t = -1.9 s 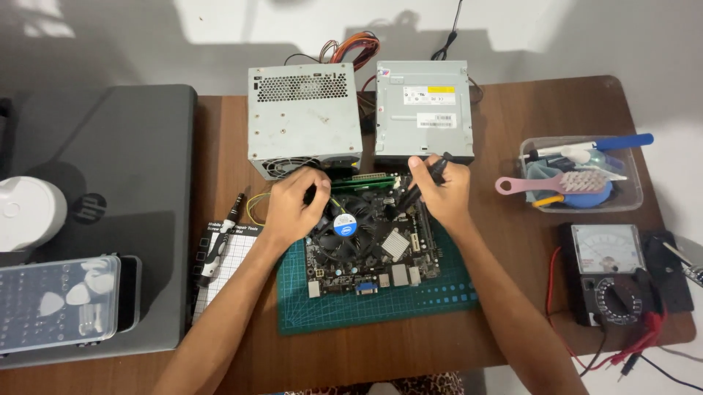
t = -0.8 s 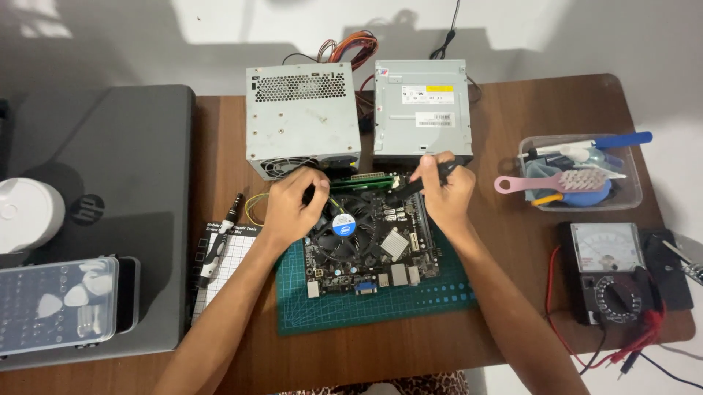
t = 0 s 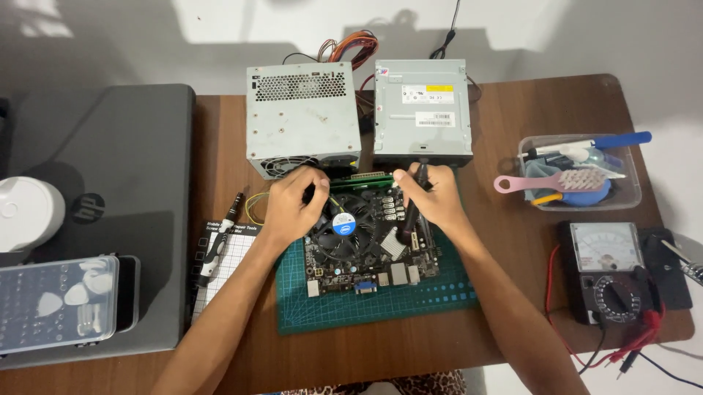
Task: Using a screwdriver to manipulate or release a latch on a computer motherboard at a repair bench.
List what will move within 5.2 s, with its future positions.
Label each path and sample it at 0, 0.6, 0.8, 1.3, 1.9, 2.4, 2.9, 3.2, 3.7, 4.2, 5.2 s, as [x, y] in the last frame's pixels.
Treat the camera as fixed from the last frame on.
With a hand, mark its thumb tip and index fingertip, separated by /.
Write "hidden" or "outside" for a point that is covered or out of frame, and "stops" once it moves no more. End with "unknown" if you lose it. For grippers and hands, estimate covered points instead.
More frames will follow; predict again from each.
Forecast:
black cleaning brush: [414, 204] [420, 176] [414, 189] [415, 194] [416, 189] [421, 178] [417, 179] [416, 180] [417, 180] [416, 182] [441, 175]
right hand: [394, 173]/[402, 200] [419, 153]/[416, 171] [406, 158]/[405, 184] [408, 160]/[407, 190] [412, 159]/[409, 185] [438, 153]/[420, 171] [425, 152]/[416, 174] [422, 152]/[411, 174] [424, 153]/[414, 176] [423, 150]/[411, 177] [481, 157]/[442, 186]

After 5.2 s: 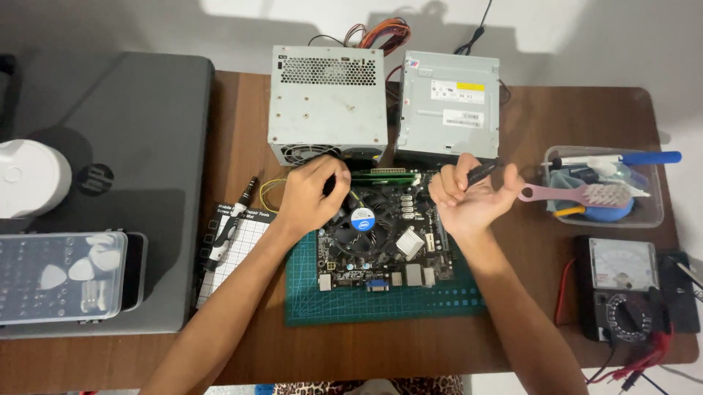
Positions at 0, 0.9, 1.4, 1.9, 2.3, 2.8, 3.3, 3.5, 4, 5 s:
black cleaning brush: [470, 179] [473, 181] [442, 192] [435, 181] [443, 184] [444, 190] [444, 189] [444, 191] [435, 188] [433, 193]
right hand: [516, 165]/[469, 190] [512, 160]/[471, 191] [466, 159]/[438, 183] [463, 152]/[440, 168] [469, 146]/[441, 178] [466, 149]/[440, 184] [467, 150]/[442, 183] [462, 150]/[439, 185] [444, 158]/[433, 181] [444, 155]/[432, 185]

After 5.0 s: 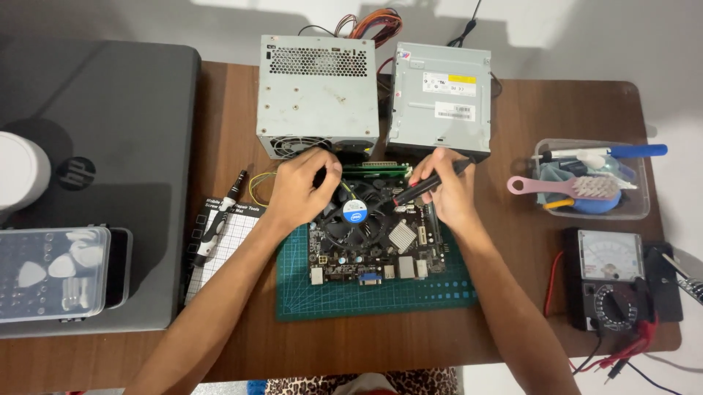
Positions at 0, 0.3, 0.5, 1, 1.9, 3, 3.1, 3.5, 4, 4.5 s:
black cleaning brush: [426, 185] [429, 177] [428, 180] [425, 188] [433, 196] [420, 207] [421, 206] [420, 194] [426, 184] [435, 176]
right hand: [437, 147]/[424, 177] [444, 143]/[425, 168] [442, 145]/[424, 172] [427, 157]/[425, 181] [427, 155]/[431, 185] [402, 172]/[415, 201] [402, 169]/[415, 199] [412, 158]/[413, 186] [424, 152]/[421, 177] [440, 150]/[435, 171]

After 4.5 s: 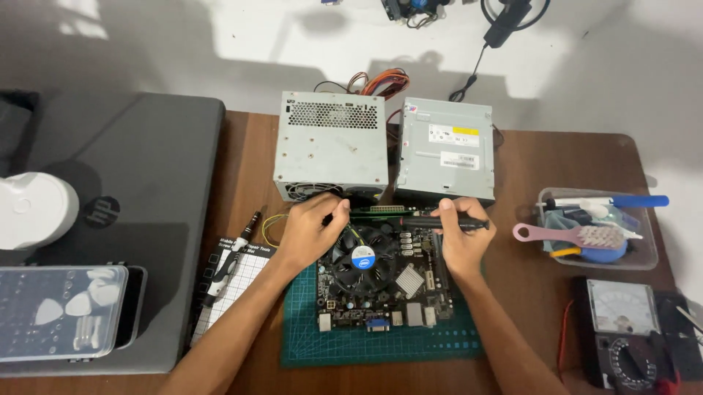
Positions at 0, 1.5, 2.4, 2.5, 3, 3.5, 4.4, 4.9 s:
black cleaning brush: [440, 223] [440, 226] [447, 230] [444, 222] [449, 236] stops
right hand: [445, 198]/[441, 217] [458, 202]/[448, 226] [473, 192]/[451, 223] [478, 190]/[451, 216] [456, 198]/[450, 229] [451, 195]/[451, 224] [488, 196]/[454, 213] [491, 197]/[453, 210]

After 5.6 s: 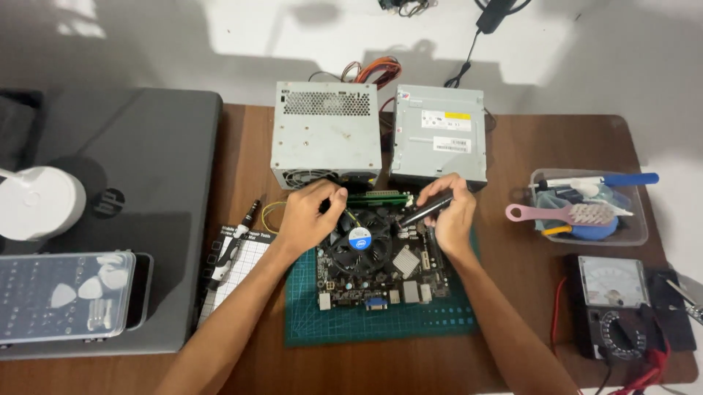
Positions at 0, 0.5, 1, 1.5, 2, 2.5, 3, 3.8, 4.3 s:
black cleaning brush: [426, 211] [424, 206] [430, 205] [428, 209] [432, 211] [430, 203] [422, 213] [417, 197] [423, 200]
left hand: [344, 185]/[331, 211] [345, 185]/[331, 210] [344, 185]/[333, 209] [345, 185]/[352, 192] [348, 192]/[360, 195] [349, 203]/[359, 195] [349, 202]/[359, 192] [351, 198]/[360, 193] [352, 197]/[358, 194]
right hand: [465, 179]/[433, 196] [450, 176]/[425, 198] [419, 186]/[425, 203] [425, 183]/[426, 203] [432, 181]/[428, 205] [448, 176]/[465, 162] [405, 192]/[432, 198] [409, 190]/[437, 172] [415, 183]/[435, 186]

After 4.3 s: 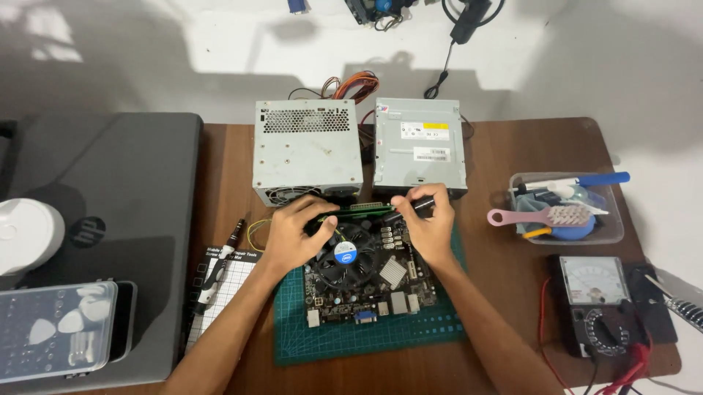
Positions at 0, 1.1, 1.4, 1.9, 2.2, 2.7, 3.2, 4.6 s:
right hand: [397, 194]/[416, 197] [408, 199]/[410, 209] [401, 207]/[407, 206] [394, 211]/[433, 179] [389, 214]/[413, 180] [394, 209]/[414, 182] [397, 210]/[406, 206] [412, 192]/[420, 182]

